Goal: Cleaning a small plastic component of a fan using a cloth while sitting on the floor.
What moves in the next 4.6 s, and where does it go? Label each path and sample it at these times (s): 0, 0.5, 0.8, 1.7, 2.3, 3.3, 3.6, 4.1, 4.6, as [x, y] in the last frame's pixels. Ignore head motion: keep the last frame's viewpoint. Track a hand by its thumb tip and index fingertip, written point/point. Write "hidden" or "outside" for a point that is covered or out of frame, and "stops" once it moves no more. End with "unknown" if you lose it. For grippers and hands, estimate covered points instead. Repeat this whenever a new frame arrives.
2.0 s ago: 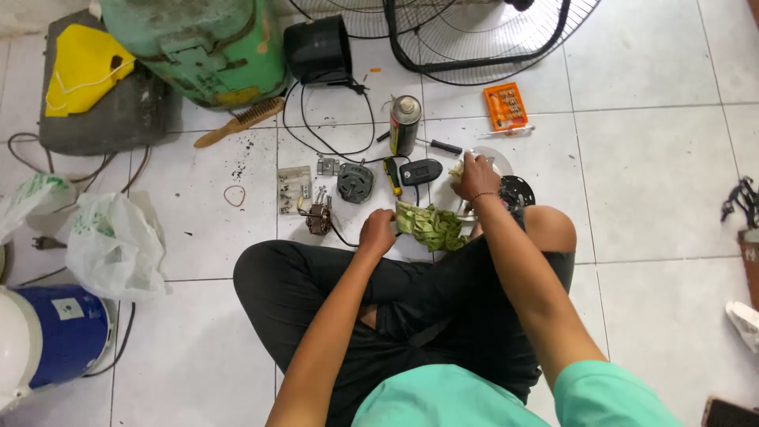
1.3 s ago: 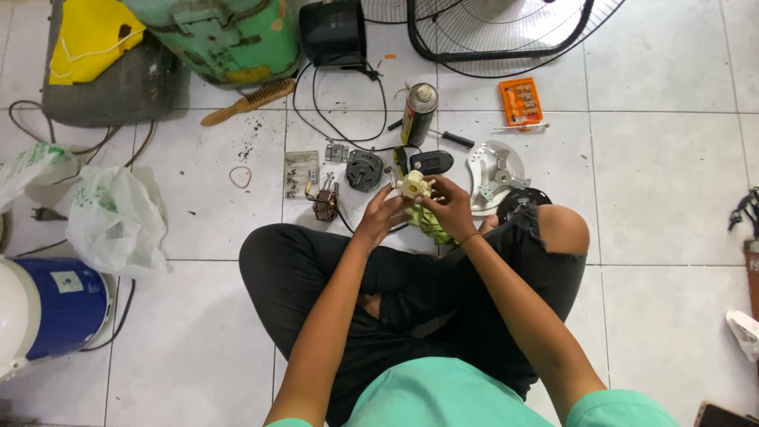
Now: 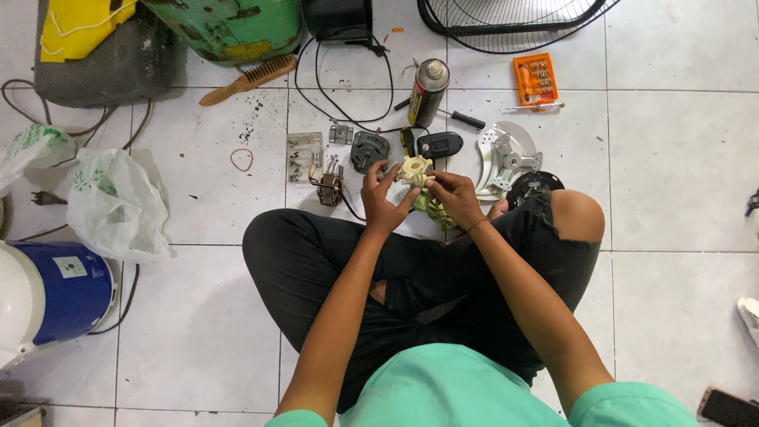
cream plastic fan gearbox: [414, 171] [412, 174] [411, 178] [409, 181] [390, 172] [395, 170] [395, 179] stops
small metal link arm: hidden [402, 195] [399, 194] hidden hidden hidden [420, 180] stops
left hand: [419, 188]/[403, 162] [418, 188]/[405, 166] [408, 189]/[399, 172] [396, 176]/[405, 196] [374, 169]/[395, 176] [380, 166]/[388, 171] [381, 172]/[389, 163] [402, 181]/[389, 167] [408, 185]/[388, 165]
right hand: [430, 181]/[427, 174] [422, 185]/[422, 177] [419, 192]/[419, 186] [425, 184]/[424, 172] [413, 197]/[415, 186] [430, 177]/[424, 172] [438, 177]/[429, 175] [431, 180]/[426, 185] [432, 182]/[426, 189]

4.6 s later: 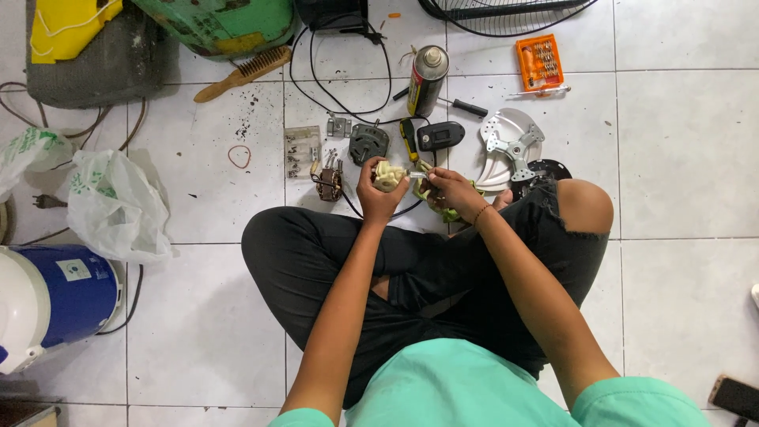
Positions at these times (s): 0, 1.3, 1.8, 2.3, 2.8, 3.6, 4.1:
black-handled screwdriver: [464, 107] [452, 108] [448, 157] [434, 183] [434, 186] [438, 185] [435, 191]
left hand: [407, 178]/[385, 159] [409, 177]/[395, 171] [404, 189]/[404, 176] [400, 188]/[401, 179] [401, 193]/[402, 184] [404, 192]/[401, 186] [399, 194]/[399, 189]
right hand: [431, 174]/[425, 182] [471, 121]/[469, 115] [461, 159]/[455, 165] [440, 181]/[438, 180] [443, 180]/[436, 180] [444, 182]/[438, 185] [435, 186]/[439, 201]

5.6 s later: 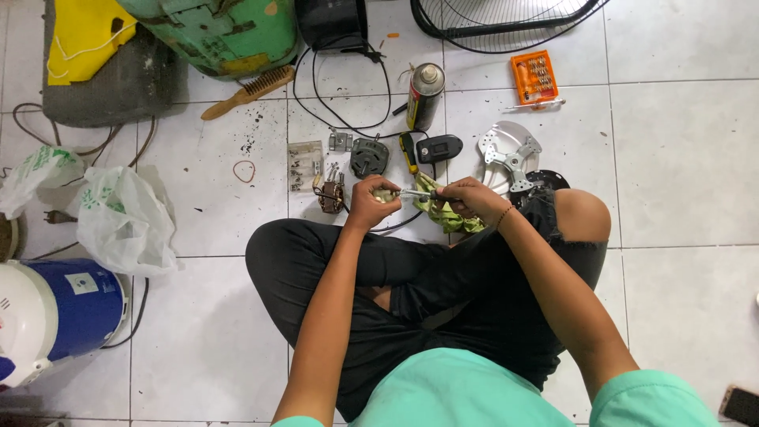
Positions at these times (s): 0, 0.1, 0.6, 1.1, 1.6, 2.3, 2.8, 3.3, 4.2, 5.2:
right hand: [441, 191]/[447, 206] [440, 193]/[443, 210] [440, 195]/[439, 211] [439, 195]/[439, 212] [433, 202]/[439, 218] [435, 194]/[433, 192] [439, 193]/[442, 210] [436, 186]/[436, 194] [436, 193]/[444, 206] [432, 205]/[432, 195]

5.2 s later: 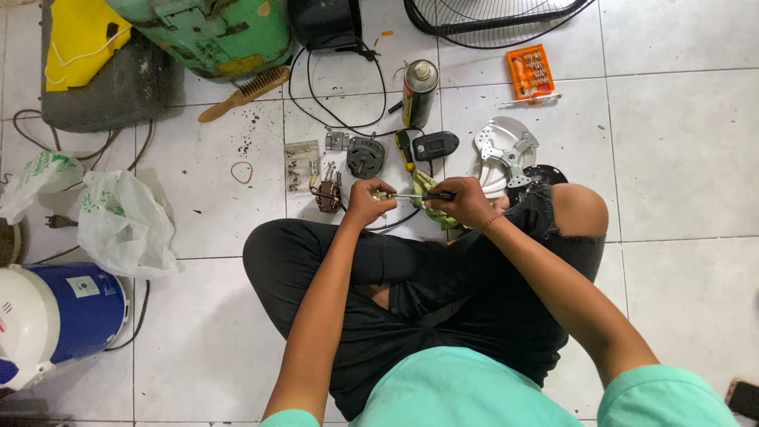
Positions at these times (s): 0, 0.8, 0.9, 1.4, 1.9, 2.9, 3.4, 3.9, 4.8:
right hand: [428, 203]/[428, 193] [433, 191]/[436, 204] [442, 186]/[443, 204] [429, 197]/[432, 215] [431, 202]/[430, 201] [429, 205]/[437, 202] [431, 201]/[435, 199] [435, 207]/[437, 201] [409, 200]/[413, 208]

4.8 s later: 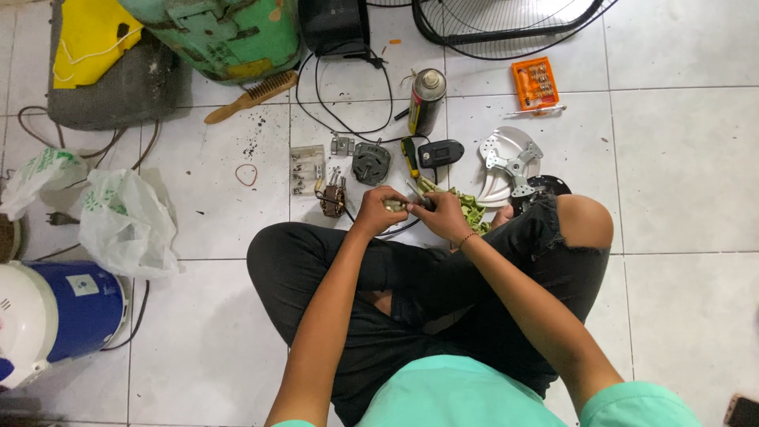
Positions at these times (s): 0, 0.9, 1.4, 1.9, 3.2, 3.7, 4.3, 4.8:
cream plastic fan gearbox: [394, 205] [354, 187] [367, 188] [379, 190] [387, 194] [387, 199] [393, 194] [393, 190]
black-handled screwdriver: [425, 199] [397, 209] [422, 188] [420, 215] stops
small metal link arm: hidden [349, 163] [378, 163] [406, 182] [416, 186] [418, 185] [421, 189] [412, 184]
left hand: [411, 212]/[407, 202] [346, 171]/[341, 167] [364, 173]/[360, 167] [395, 189]/[392, 179] [408, 202]/[397, 196] [396, 209]/[383, 197] [410, 205]/[401, 188] [406, 197]/[405, 181]
right hand: [413, 204]/[416, 212] [406, 215]/[400, 206] [432, 199]/[435, 190] [445, 183]/[444, 173] [421, 194]/[422, 184] [418, 197]/[422, 179] [424, 203]/[425, 189] [417, 193]/[414, 186]

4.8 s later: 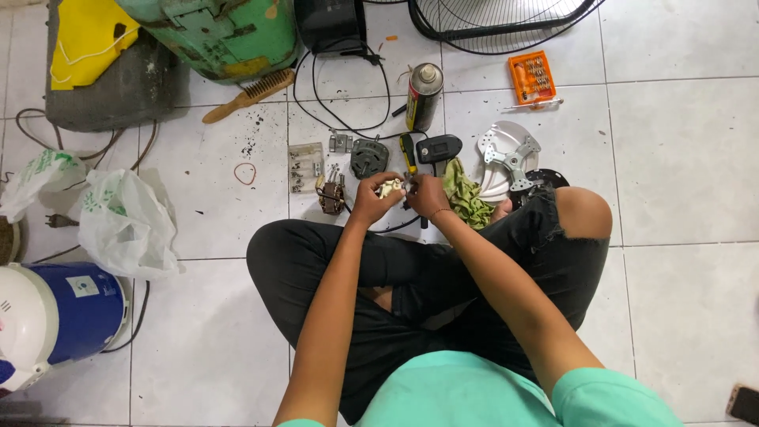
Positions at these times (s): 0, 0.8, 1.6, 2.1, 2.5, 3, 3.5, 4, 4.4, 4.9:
cream plastic fan gearbox: [390, 186] [400, 201] [401, 207] [401, 207] [403, 209] [406, 220] [413, 213] [406, 208] [410, 216] [405, 213]
green cloth: [466, 196] [429, 220] [426, 223] [427, 224] [431, 228] [425, 231] [434, 231] [431, 226] [424, 234] [431, 234]
small metal link arm: [409, 180] [394, 175] stops
left hand: [403, 193]/[401, 177] [410, 211]/[407, 199] [411, 216]/[409, 203] [414, 214]/[409, 204] [413, 215]/[408, 203] [408, 227]/[410, 214] [411, 215]/[415, 203] [410, 211]/[413, 197] [404, 219]/[414, 203] [406, 219]/[416, 204]
right hand: [414, 189]/[411, 182] [419, 202]/[412, 192] [417, 208]/[415, 201] [418, 205]/[416, 193] [419, 204]/[415, 196] [417, 224]/[417, 215] [425, 205]/[429, 221] [423, 198]/[425, 196] [418, 219]/[425, 219] [424, 215]/[423, 227]

